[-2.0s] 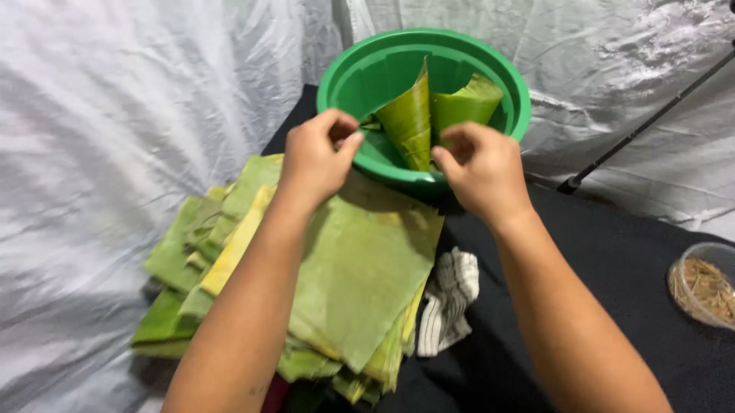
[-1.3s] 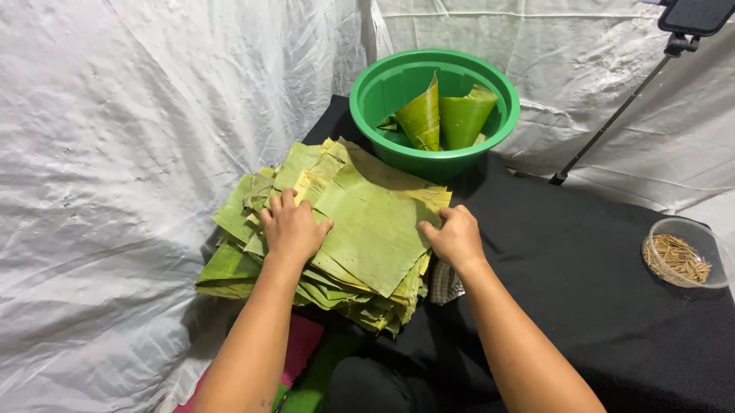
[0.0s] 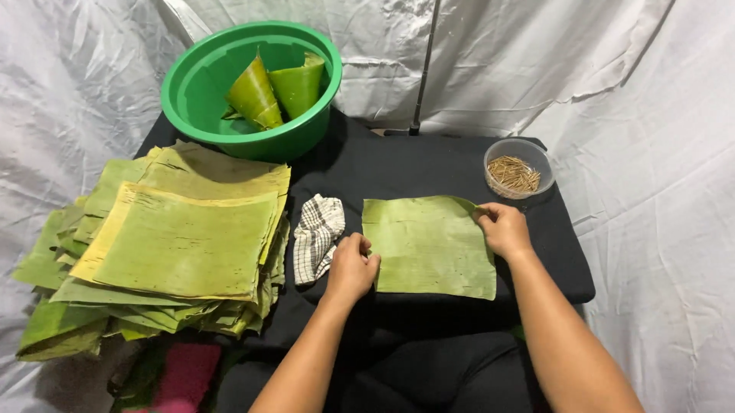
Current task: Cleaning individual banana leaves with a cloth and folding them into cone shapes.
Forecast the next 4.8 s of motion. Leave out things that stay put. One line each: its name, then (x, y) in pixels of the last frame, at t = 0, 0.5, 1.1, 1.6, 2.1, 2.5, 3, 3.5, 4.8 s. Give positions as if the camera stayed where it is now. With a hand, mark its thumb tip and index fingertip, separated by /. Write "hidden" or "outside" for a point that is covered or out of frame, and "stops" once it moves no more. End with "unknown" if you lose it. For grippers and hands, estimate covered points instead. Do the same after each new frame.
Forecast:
white checkered cloth: (317, 235) (317, 235) (321, 222) (406, 232) (470, 242) (475, 221) (420, 226) (473, 227) (394, 234)
left hand: (377, 259)/(367, 250) (375, 252)/(368, 241) (377, 254)/(367, 243) (379, 248)/(373, 226) stops
right hand: (480, 221)/(475, 213) (410, 211)/(417, 197) (328, 234)/(329, 226) (394, 242)/(400, 228) (440, 242)/(441, 222) (467, 212)/(465, 195) (398, 226)/(398, 208) (480, 213)/(476, 201) (387, 226)/(378, 210)

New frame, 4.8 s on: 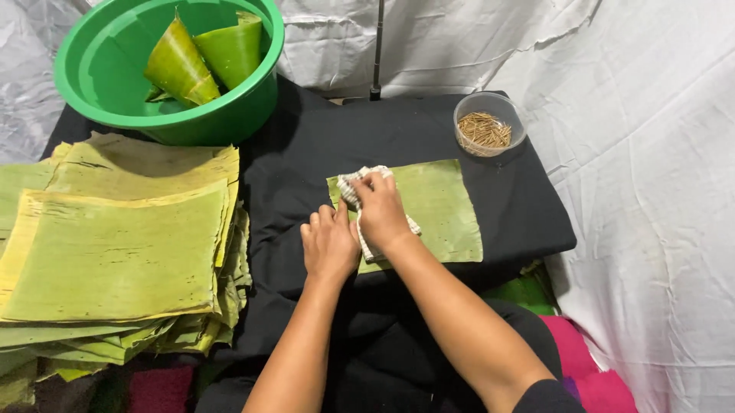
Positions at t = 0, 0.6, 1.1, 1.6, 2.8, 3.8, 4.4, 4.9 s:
banana leaf sheet: (416, 213) (403, 214) (381, 217) (395, 215) (404, 213) (430, 212) (419, 213) (415, 213)
white checkered cloth: (370, 206) (470, 195) (423, 215) (420, 193) (419, 206) (409, 184) (409, 170) (360, 188)
left hand: (355, 224)/(341, 203) (357, 222)/(344, 200) (361, 220)/(350, 199) (444, 219)/(437, 188) (429, 238)/(430, 207) (413, 200)/(412, 175) (399, 192)/(401, 164) (365, 205)/(362, 182)
right hand: (361, 200)/(348, 184) (475, 183)/(465, 170) (441, 199)/(437, 183) (460, 205)/(453, 191) stops

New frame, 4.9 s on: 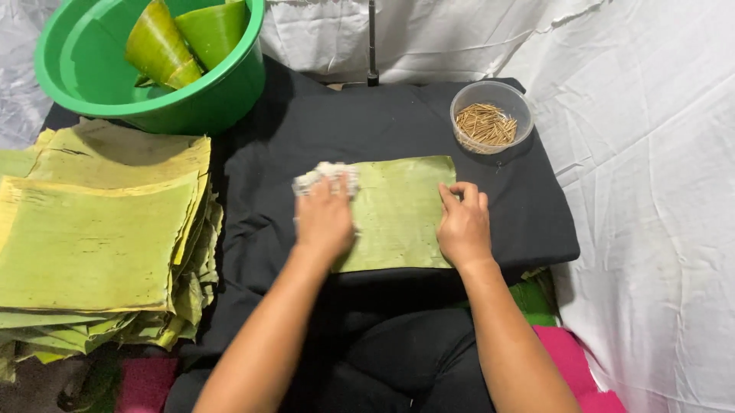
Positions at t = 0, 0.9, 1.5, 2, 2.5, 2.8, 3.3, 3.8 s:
banana leaf sheet: (390, 215) (384, 209) (380, 205) (387, 205) (387, 213) (387, 213) (412, 206) (382, 209)
white checkered cloth: (326, 187) (260, 209) (260, 209) (260, 209) (266, 203) (342, 189) (374, 204) (461, 183)
left hand: (344, 202)/(344, 177) (318, 179)/(305, 177) (304, 253)/(316, 238) (334, 238)/(326, 231) (326, 243)/(320, 246) (329, 239)/(330, 222) stops
right hand: (443, 207)/(439, 189) (442, 156)/(437, 148) (469, 246)/(456, 242) (302, 209)/(301, 186) (283, 184)/(258, 147) (344, 160)/(343, 115) (368, 218)/(365, 199) (477, 185)/(471, 166)

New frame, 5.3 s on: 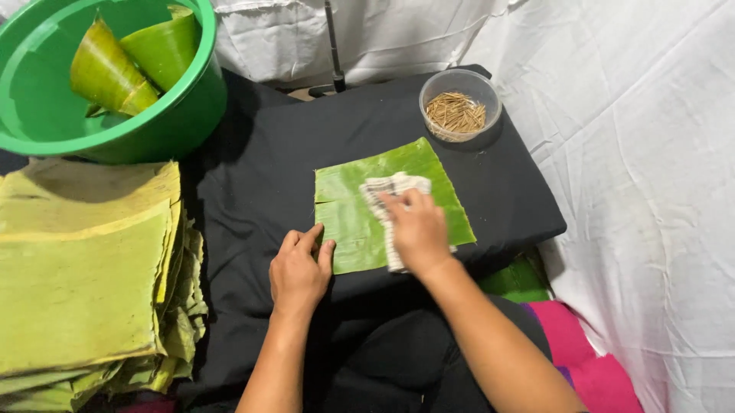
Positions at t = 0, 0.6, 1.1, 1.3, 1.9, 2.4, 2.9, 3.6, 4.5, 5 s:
banana leaf sheet: (373, 216) (388, 209) (369, 210) (374, 213) (369, 212) (390, 208) (400, 211) (386, 211) (378, 212) (364, 212)
white checkered cloth: (396, 209) (343, 195) (419, 169) (421, 185) (402, 202) (339, 222) (372, 200) (309, 215) (311, 186) (411, 204)
left hand: (331, 245)/(321, 229) (330, 245)/(319, 228) (330, 245)/(319, 230) (328, 247)/(319, 232) (428, 220)/(411, 190) (346, 246)/(347, 212) (370, 234)/(382, 194) (311, 237)/(309, 204) (309, 200)/(314, 172) (410, 222)/(413, 188)
right hand: (391, 214)/(380, 200) (349, 189)/(335, 182) (418, 171)/(410, 157) (429, 173)/(420, 162) (435, 203)/(430, 189) (431, 203)/(431, 190) (432, 204)/(431, 190) (433, 205)/(432, 188) (433, 207)/(430, 189) (443, 210)/(437, 202)

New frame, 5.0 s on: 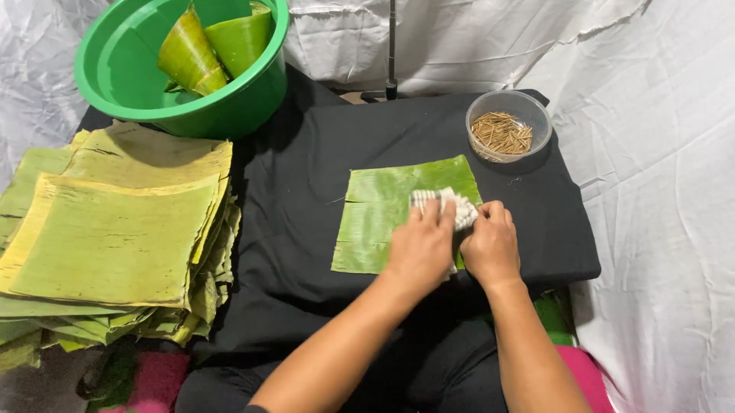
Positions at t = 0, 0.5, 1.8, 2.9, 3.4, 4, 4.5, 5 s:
banana leaf sheet: (396, 216) (409, 218) (434, 162) (408, 257) (408, 231) (406, 240) (407, 240) (396, 238)
white checkered cloth: (443, 216) (345, 188) (269, 215) stops
left hand: (440, 233)/(448, 201) (336, 200)/(347, 178) (340, 165)/(339, 161) (345, 221)/(330, 210) (342, 215)/(332, 198) (342, 214)/(343, 201) (342, 225)/(338, 205) (347, 197)/(358, 181)
right hand: (476, 227)/(472, 219) (464, 221)/(465, 204) (495, 181)/(504, 181) (353, 210)/(351, 209) (472, 187)/(473, 182) (456, 206)/(459, 196) (455, 217)/(458, 211) (441, 217)/(412, 212)

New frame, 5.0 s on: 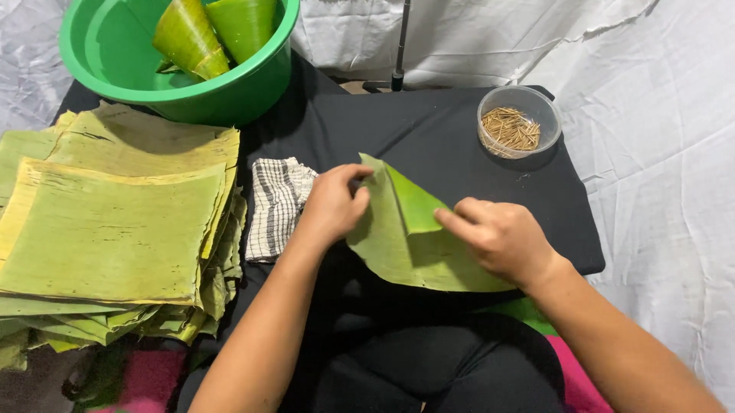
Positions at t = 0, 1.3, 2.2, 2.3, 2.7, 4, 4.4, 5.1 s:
banana leaf sheet: (416, 235) (453, 265) (430, 202) (432, 204) (436, 209) (460, 214) (486, 245) (491, 320)
left hand: (362, 192)/(373, 175) (410, 326)/(415, 281) (432, 272)/(429, 246) (427, 265)/(423, 260) (387, 224)/(418, 280) (408, 259)/(448, 284) (447, 318)/(441, 310) (438, 344)/(455, 311)
right hand: (466, 215)/(434, 209) (456, 240)/(445, 224) (429, 238)/(429, 212) (433, 236)/(433, 214) (433, 238)/(431, 209) (477, 221)/(459, 192) (507, 260)/(501, 206) (531, 315)/(504, 239)

